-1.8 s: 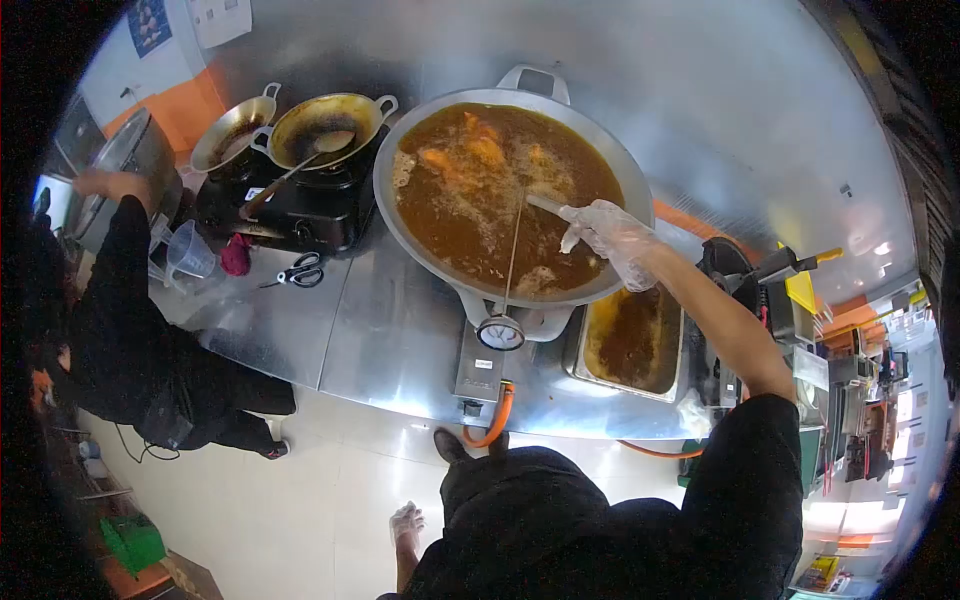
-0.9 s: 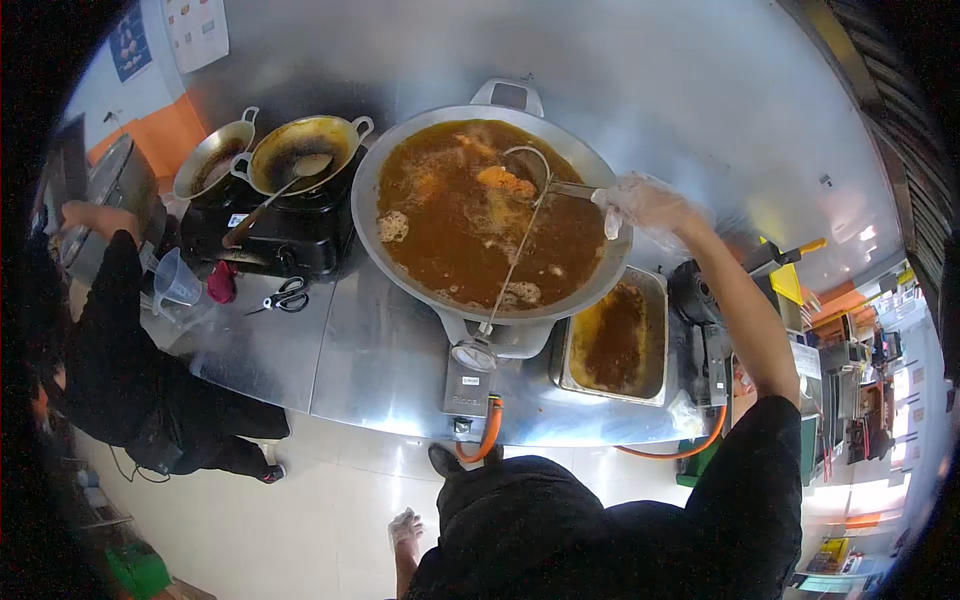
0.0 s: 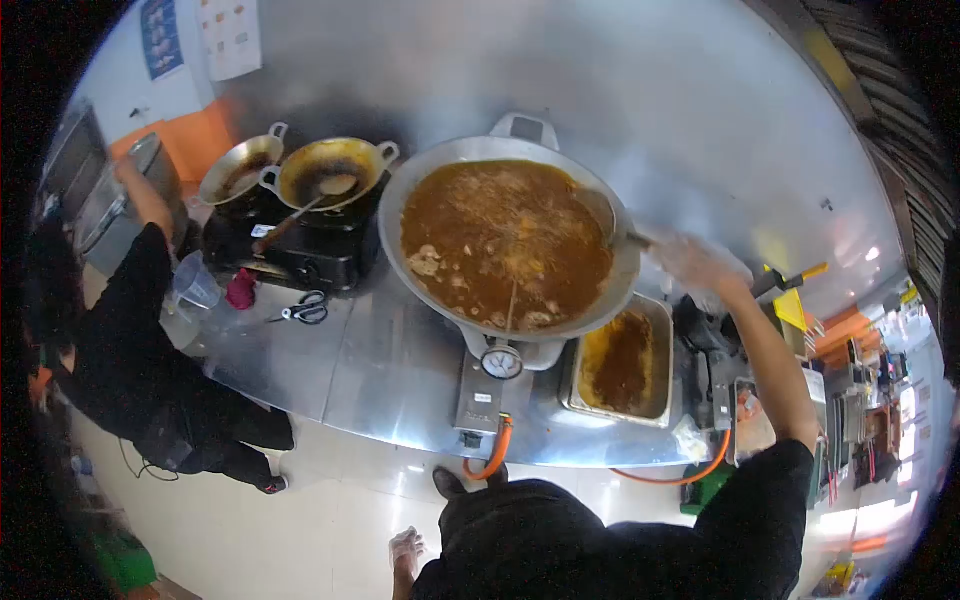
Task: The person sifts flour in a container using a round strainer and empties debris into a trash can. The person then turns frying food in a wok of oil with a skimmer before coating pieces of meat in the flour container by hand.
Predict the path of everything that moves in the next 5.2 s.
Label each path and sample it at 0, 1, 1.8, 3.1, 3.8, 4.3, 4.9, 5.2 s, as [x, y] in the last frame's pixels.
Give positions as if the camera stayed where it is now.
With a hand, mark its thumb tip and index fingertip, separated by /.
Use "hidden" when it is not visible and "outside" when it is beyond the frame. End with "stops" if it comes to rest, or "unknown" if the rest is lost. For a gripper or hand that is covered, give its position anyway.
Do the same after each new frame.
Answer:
wire mesh skimmer: [603, 220] [528, 240] [611, 164] [777, 407] [837, 396] hidden hidden hidden
round metal strainer with red handle: hidden hidden hidden [839, 426] [823, 408] [819, 408] [817, 404] [805, 405]
piece of fried chicken: [525, 226] [473, 231] hidden hidden hidden hidden hidden hidden
left hand: [412, 528]/[417, 531] [406, 549]/[411, 554] [402, 545]/[405, 545] [575, 552]/[569, 547] [825, 443]/[820, 431] [791, 415]/[784, 404] [800, 421]/[793, 422] [782, 408]/[779, 400]
right hand: [663, 264]/[663, 258] [613, 271]/[617, 272] [668, 214]/[668, 211] [732, 429]/[724, 429] [822, 424]/[821, 424] [825, 417]/[823, 421] [822, 409]/[821, 411] [813, 407]/[811, 408]

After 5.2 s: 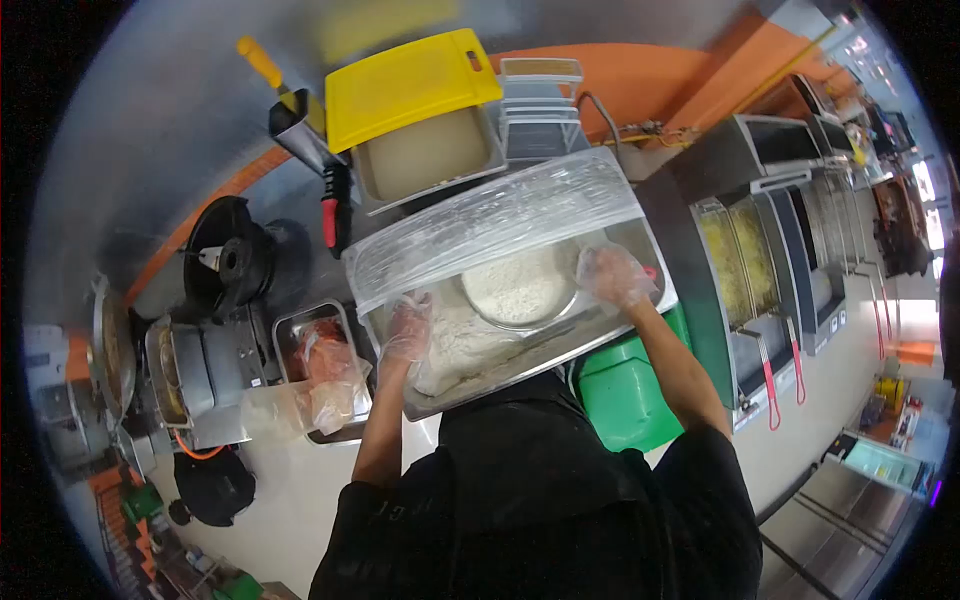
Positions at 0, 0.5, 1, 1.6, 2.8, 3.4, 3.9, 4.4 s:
round metal strainer with red handle: [521, 282] [512, 287] [507, 286] [513, 292] [531, 272] stops
left hand: [426, 316]/[424, 298] [431, 344]/[411, 314] [409, 305]/[399, 285] [396, 305]/[397, 279] [445, 293]/[451, 265] [432, 273]/[448, 246] [435, 275]/[434, 243] [433, 274]/[426, 240]
right hand: [589, 266]/[594, 267] [569, 260]/[583, 264] [577, 281]/[584, 272] [584, 302]/[589, 292] [588, 312]/[591, 312] [582, 302]/[589, 303] [588, 308]/[587, 309] [597, 298]/[601, 301]

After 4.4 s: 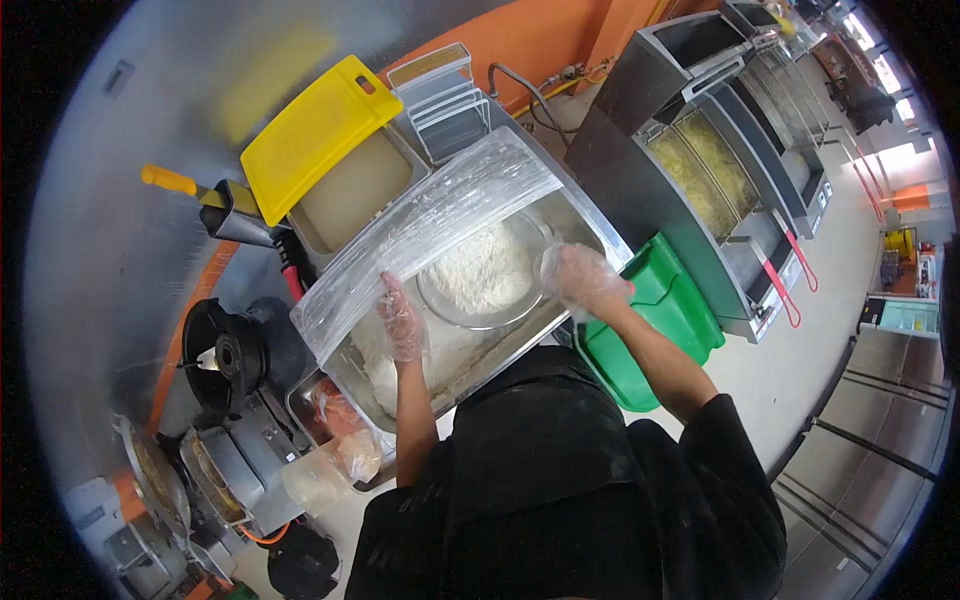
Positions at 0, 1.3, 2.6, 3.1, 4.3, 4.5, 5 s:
round metal strainer with red handle: [485, 270] [497, 249] [499, 260] [495, 258] [492, 286] [493, 278] [501, 270]
left hand: [402, 302]/[382, 274] [398, 302]/[384, 273] [383, 301]/[375, 272] [391, 303]/[378, 273] [432, 301]/[427, 266] [468, 316]/[463, 293] [506, 278]/[508, 264]

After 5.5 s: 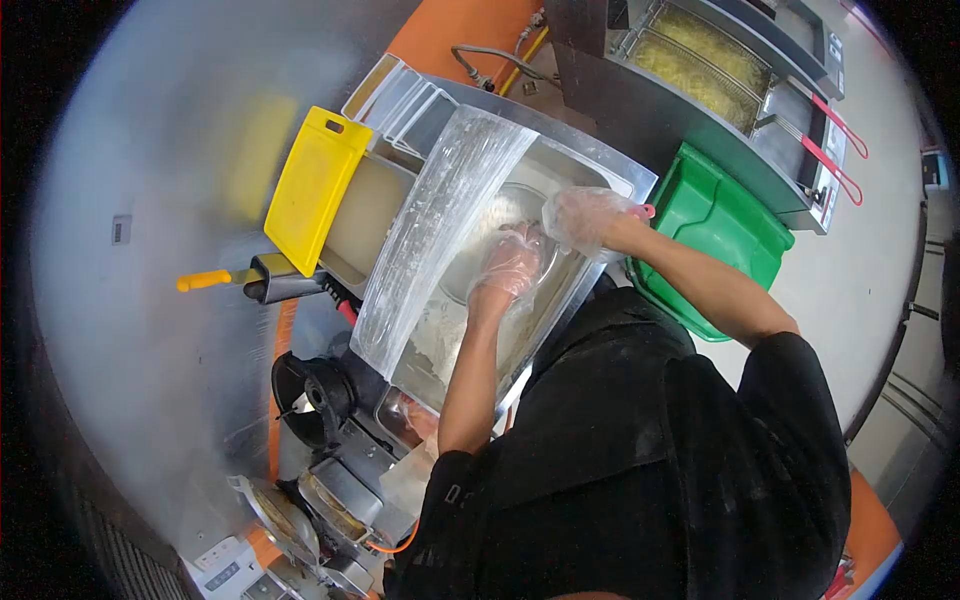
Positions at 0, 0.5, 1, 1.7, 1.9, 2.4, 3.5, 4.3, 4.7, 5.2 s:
round metal strainer with red handle: [499, 242] [498, 234] [501, 222] [497, 229] [500, 241] [501, 259] [492, 243] [479, 270] [484, 261] [500, 257]
left hand: [527, 248]/[530, 235] [529, 254]/[529, 247] [522, 269]/[525, 251] [510, 272]/[508, 262] [509, 264]/[509, 251] [517, 265]/[516, 252] [495, 301]/[492, 295] [518, 280]/[505, 261] [513, 278]/[512, 249] [472, 272]/[458, 227]
right hand: [558, 220]/[564, 214] [564, 217]/[566, 212] [562, 207]/[572, 209] [558, 224]/[564, 221] [561, 235]/[568, 228] [563, 231]/[574, 228] [548, 225]/[554, 222] [541, 248]/[545, 243] [543, 239]/[550, 233] [558, 220]/[564, 214]

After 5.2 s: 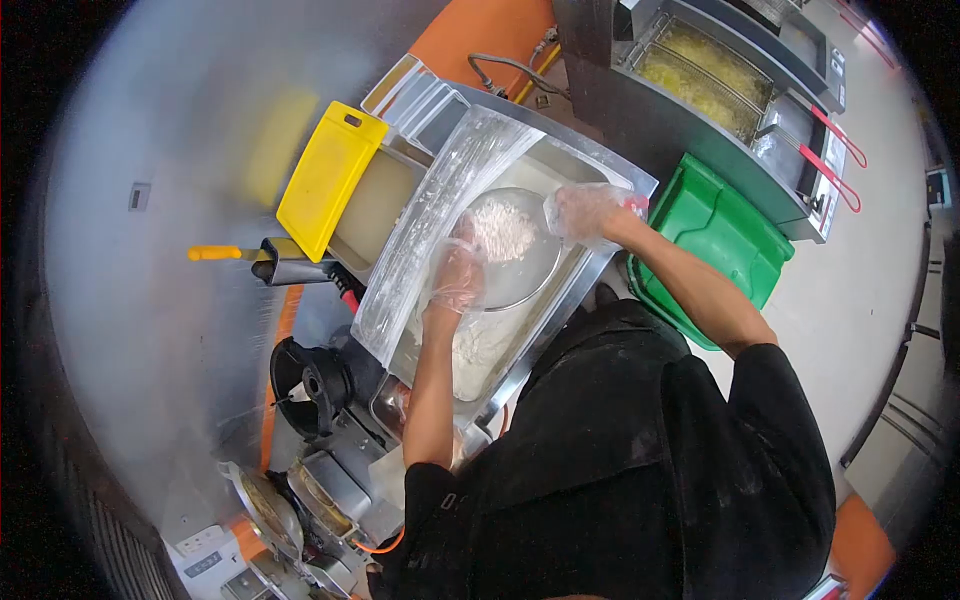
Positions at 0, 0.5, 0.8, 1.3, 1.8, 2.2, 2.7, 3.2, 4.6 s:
round metal strainer with red handle: [502, 247] [495, 237] [498, 233] [495, 227] [495, 226] [496, 253] [497, 245] [498, 240] [503, 238]
left hand: [474, 258]/[463, 215] [507, 273]/[502, 273] [512, 271]/[510, 259] [512, 265]/[507, 259] [510, 265]/[507, 257] [508, 257]/[507, 244] [507, 259]/[502, 251] [513, 263]/[509, 256] [520, 255]/[513, 238]

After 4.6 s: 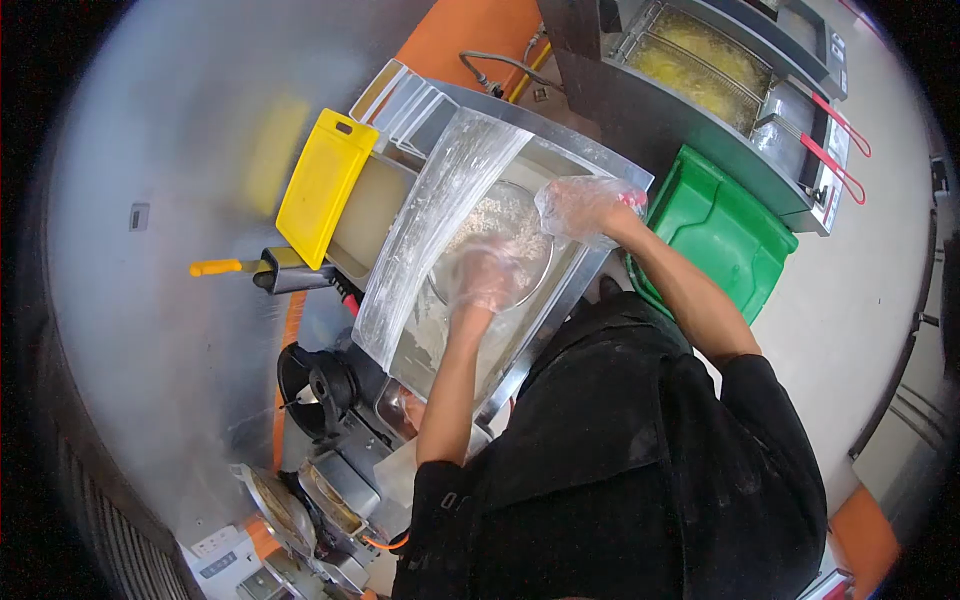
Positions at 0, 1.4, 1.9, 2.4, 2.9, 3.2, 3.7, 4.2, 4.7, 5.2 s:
round metal strainer with red handle: [492, 244] [501, 239] [505, 256] [474, 305] [488, 300] [643, 278] [722, 277] [733, 289] [741, 308] [614, 254]
left hand: [510, 260]/[503, 242] [436, 296]/[439, 297] [421, 308]/[434, 298] [407, 309]/[433, 289] [445, 322]/[435, 305] [426, 306]/[436, 292] [446, 305]/[439, 290] [444, 306]/[429, 302] [448, 297]/[435, 277] [448, 300]/[435, 279]
right hand: [549, 225]/[556, 214] [564, 235]/[575, 229] [562, 263]/[572, 259] [528, 344]/[559, 342] [534, 352]/[566, 363] [667, 357]/[689, 362] [748, 330]/[751, 333] [746, 348]/[747, 351] [740, 367]/[743, 374] [611, 332]/[617, 346]

